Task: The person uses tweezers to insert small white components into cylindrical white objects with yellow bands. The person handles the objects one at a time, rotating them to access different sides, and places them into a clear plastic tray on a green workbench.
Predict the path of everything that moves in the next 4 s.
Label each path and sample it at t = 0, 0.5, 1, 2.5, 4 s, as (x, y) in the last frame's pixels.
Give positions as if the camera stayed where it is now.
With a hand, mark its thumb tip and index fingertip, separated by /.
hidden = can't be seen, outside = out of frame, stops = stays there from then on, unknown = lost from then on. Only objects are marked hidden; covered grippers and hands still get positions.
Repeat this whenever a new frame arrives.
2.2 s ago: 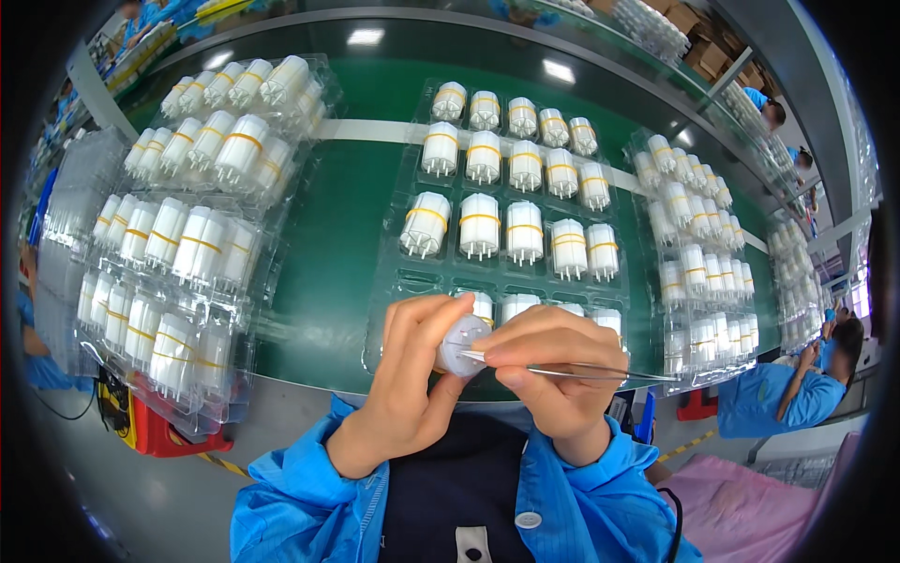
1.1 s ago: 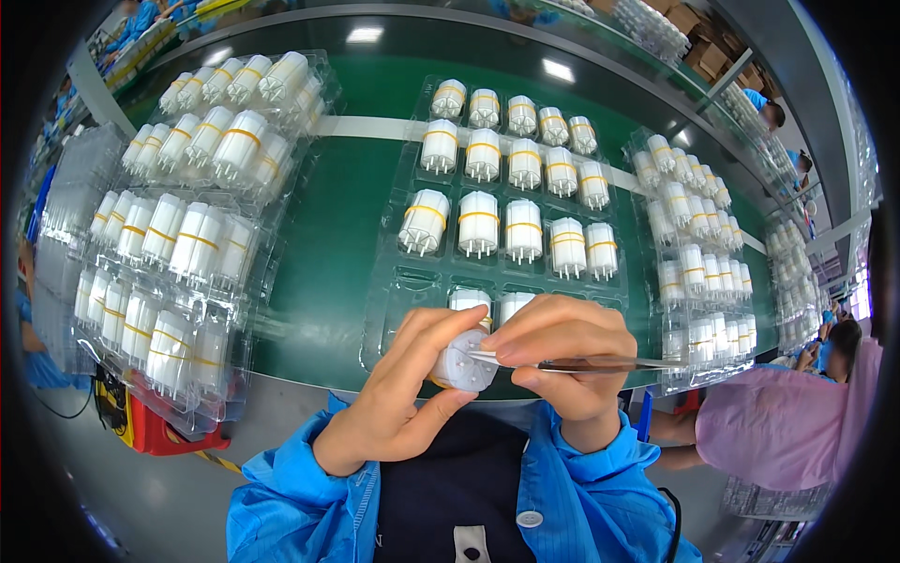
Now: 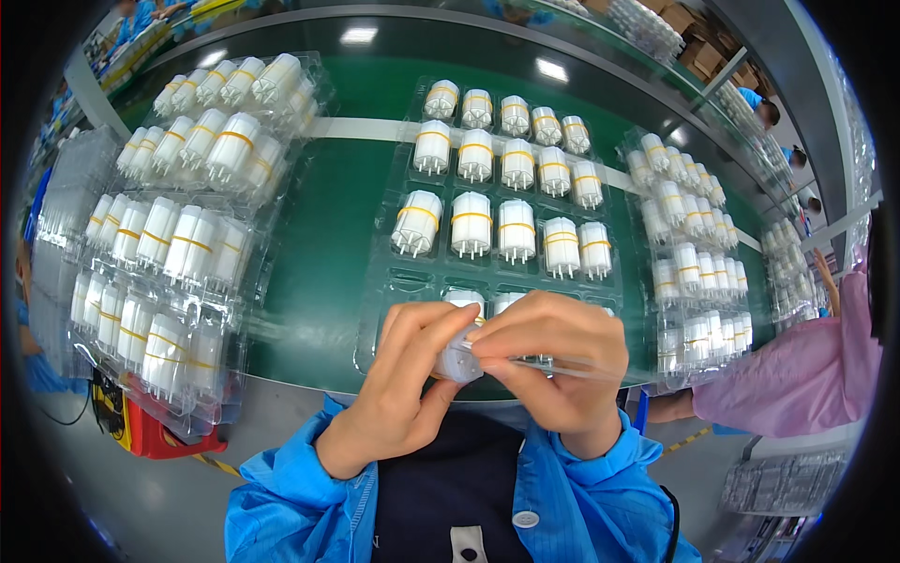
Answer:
metal tweezers with white tips: (560, 367) (563, 356) (564, 362) (564, 359) (573, 353)
left hand: (456, 382)/(476, 310) (454, 359)/(462, 294) (457, 363)/(464, 292) (457, 357)/(466, 290) (466, 390)/(472, 305)

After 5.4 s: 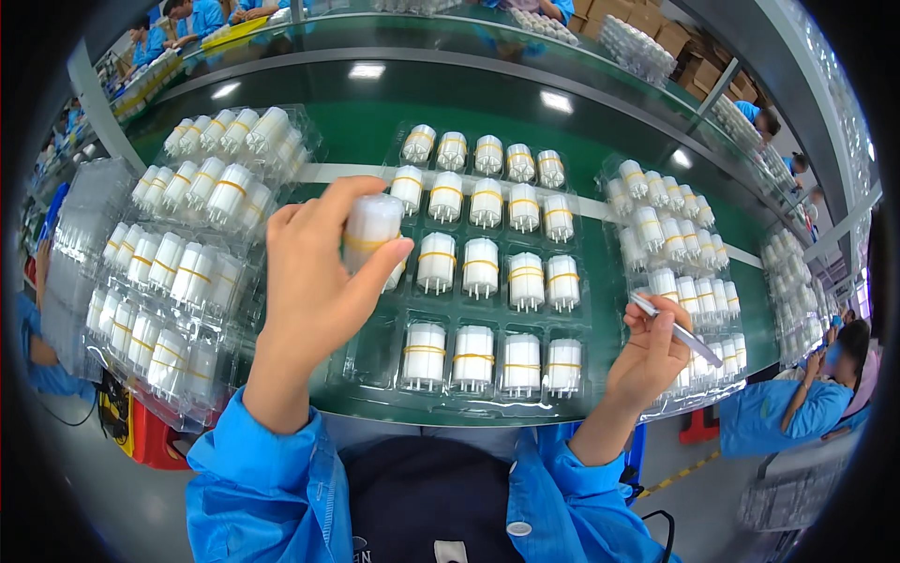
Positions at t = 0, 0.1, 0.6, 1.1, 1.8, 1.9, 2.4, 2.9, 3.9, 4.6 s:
metal tweezers with white tips: (676, 329) (665, 331) (661, 339) (552, 403) (527, 385) (528, 386) (524, 399) (535, 385) (525, 395) (525, 381)
white cylinder with yellow band: (373, 234) (387, 247) (374, 287) (363, 324) stops
white cylinder with yellow band: (423, 355) (423, 355) (435, 351) (438, 368) (424, 374) (424, 376) (423, 369) (425, 368) (421, 366) (425, 381)
left hand: (394, 249)/(374, 199) (393, 266)/(379, 225) (439, 367)/(435, 328) (455, 399)/(447, 324) (435, 395)/(437, 329) (436, 396)/(438, 330) (435, 391)/(440, 327) (438, 388)/(443, 327) (427, 383)/(441, 325) (447, 412)/(453, 341)
right hand: (666, 313)/(656, 296) (653, 313)/(644, 300) (652, 326)/(642, 310) (503, 407)/(504, 379) (474, 392)/(471, 373) (475, 392)/(472, 373) (459, 389)/(457, 373) (473, 393)/(472, 378) (453, 393)/(450, 379) (466, 391)/(463, 369)

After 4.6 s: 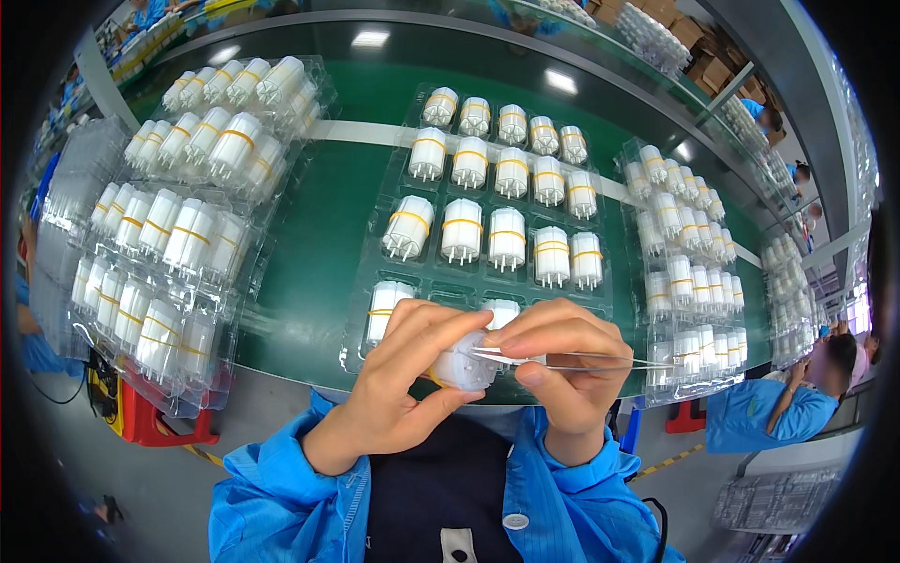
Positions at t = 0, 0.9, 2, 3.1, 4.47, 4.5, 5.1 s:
white cylinder with yellow band: (461, 359) (458, 361) (451, 348) (450, 361) (441, 341) (443, 343) (445, 350)
left hand: (473, 392)/(488, 315) (473, 394)/(481, 325) (460, 364)/(461, 300) (467, 389)/(470, 312) (462, 365)/(445, 293) (460, 365)/(445, 294) (451, 370)/(446, 309)
right hand: (505, 370)/(506, 346) (498, 364)/(496, 352) (504, 358)/(503, 340) (497, 376)/(503, 348) (494, 354)/(492, 329) (495, 353)/(493, 330) (505, 354)/(499, 340)

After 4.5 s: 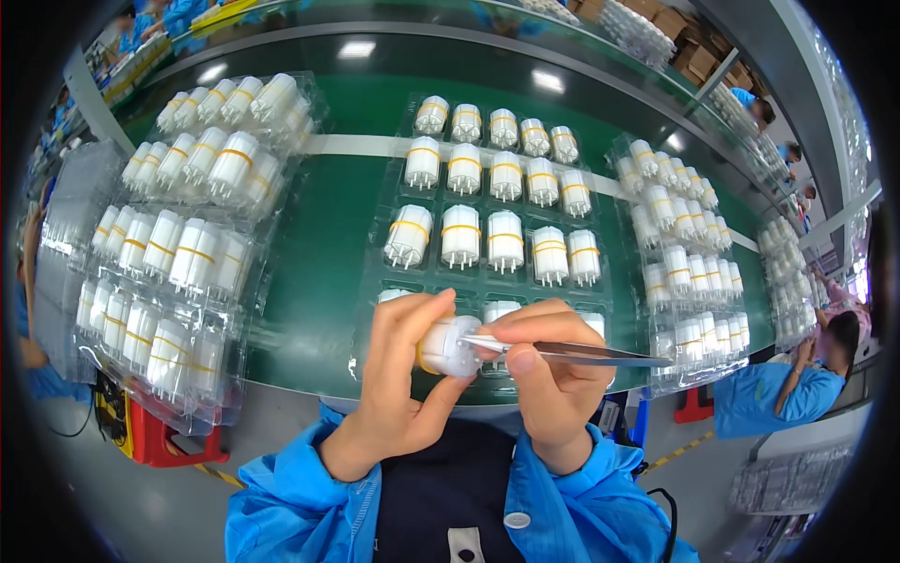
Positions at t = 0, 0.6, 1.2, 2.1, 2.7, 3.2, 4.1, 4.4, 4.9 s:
metal tweezers with white tips: (567, 352) (568, 352) (565, 353) (572, 351) (639, 328) (668, 312) (685, 299) (678, 304) (670, 295)
white cylinder with yellow band: (449, 346) (451, 353) (450, 351) (452, 345) (465, 333) (495, 320) stops
left hand: (467, 367)/(448, 299) (458, 372)/(450, 313) (456, 369)/(451, 313) (453, 360)/(452, 305) (481, 368)/(471, 272) (512, 360)/(509, 261) (511, 361)/(504, 252) (510, 365)/(508, 261) (499, 359)/(512, 263)
right hand: (500, 353)/(497, 330) (510, 352)/(504, 339) (513, 351)/(502, 335) (502, 349)/(500, 334) (543, 339)/(547, 303) (574, 315)/(579, 281) (598, 308)/(599, 280) (589, 309)/(591, 280) (580, 302)/(578, 278)

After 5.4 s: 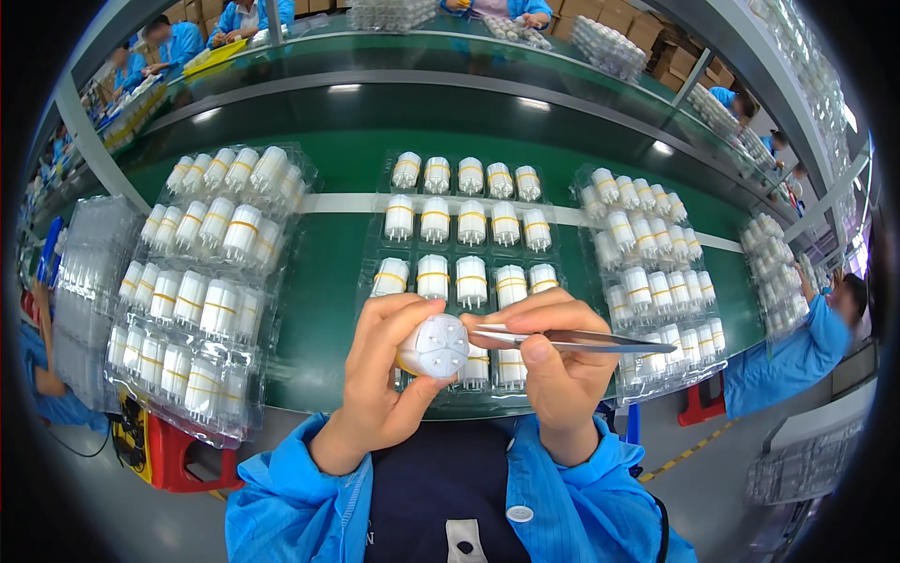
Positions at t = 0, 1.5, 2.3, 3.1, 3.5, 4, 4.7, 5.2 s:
metal tweezers with white tips: (574, 341) (563, 344) (562, 347) (554, 354) (554, 349) (546, 368) (597, 327) (623, 338)
left hand: (450, 373)/(435, 305) (441, 367)/(429, 304) (443, 365)/(428, 301) (438, 360)/(429, 306) (435, 361)/(413, 298) (440, 364)/(419, 303) (444, 354)/(432, 310) (464, 354)/(450, 321)
right hand: (514, 342)/(508, 322) (505, 348)/(497, 329) (493, 353)/(486, 336) (475, 348)/(471, 333) (491, 348)/(487, 325) (472, 350)/(469, 332) (570, 328)/(556, 305) (580, 343)/(592, 306)

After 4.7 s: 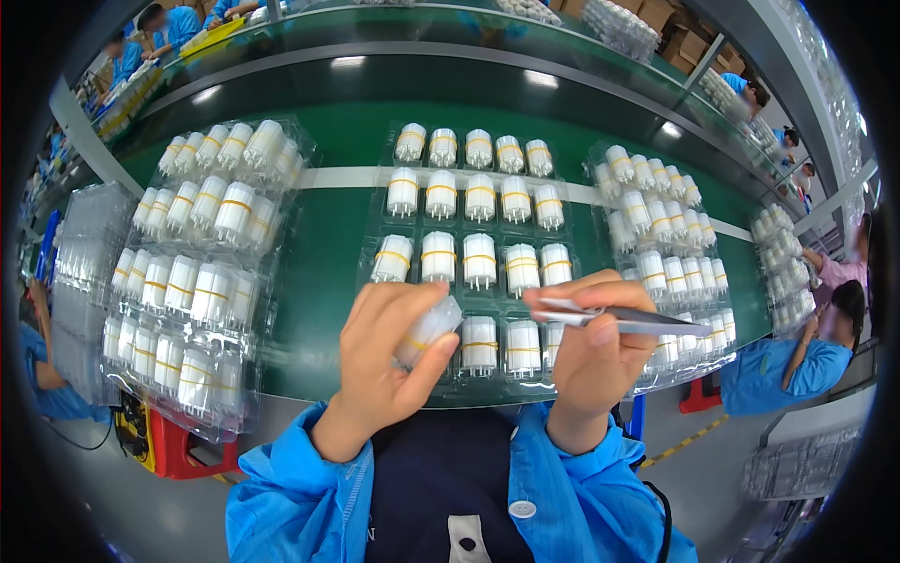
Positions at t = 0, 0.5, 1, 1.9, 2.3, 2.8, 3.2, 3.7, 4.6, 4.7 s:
metal tweezers with white tips: (622, 320) (648, 333) (614, 508) (592, 358) (586, 359) (579, 354) (579, 350) stops
white cylinder with yellow band: (429, 329) (433, 348) (436, 363) stops
white cylinder with yellow band: (480, 343) (480, 343) (460, 336) (474, 339) (472, 336) stops
left hand: (451, 341)/(439, 294) (471, 338)/(457, 303) (461, 353)/(448, 312) (484, 365)/(482, 300) (480, 362)/(478, 297) stops
right hand: (593, 319)/(577, 293) (602, 336)/(615, 295) outside/(675, 555) (521, 365)/(527, 336) (513, 362)/(516, 342) (509, 359)/(508, 342) (508, 355)/(508, 334) stops

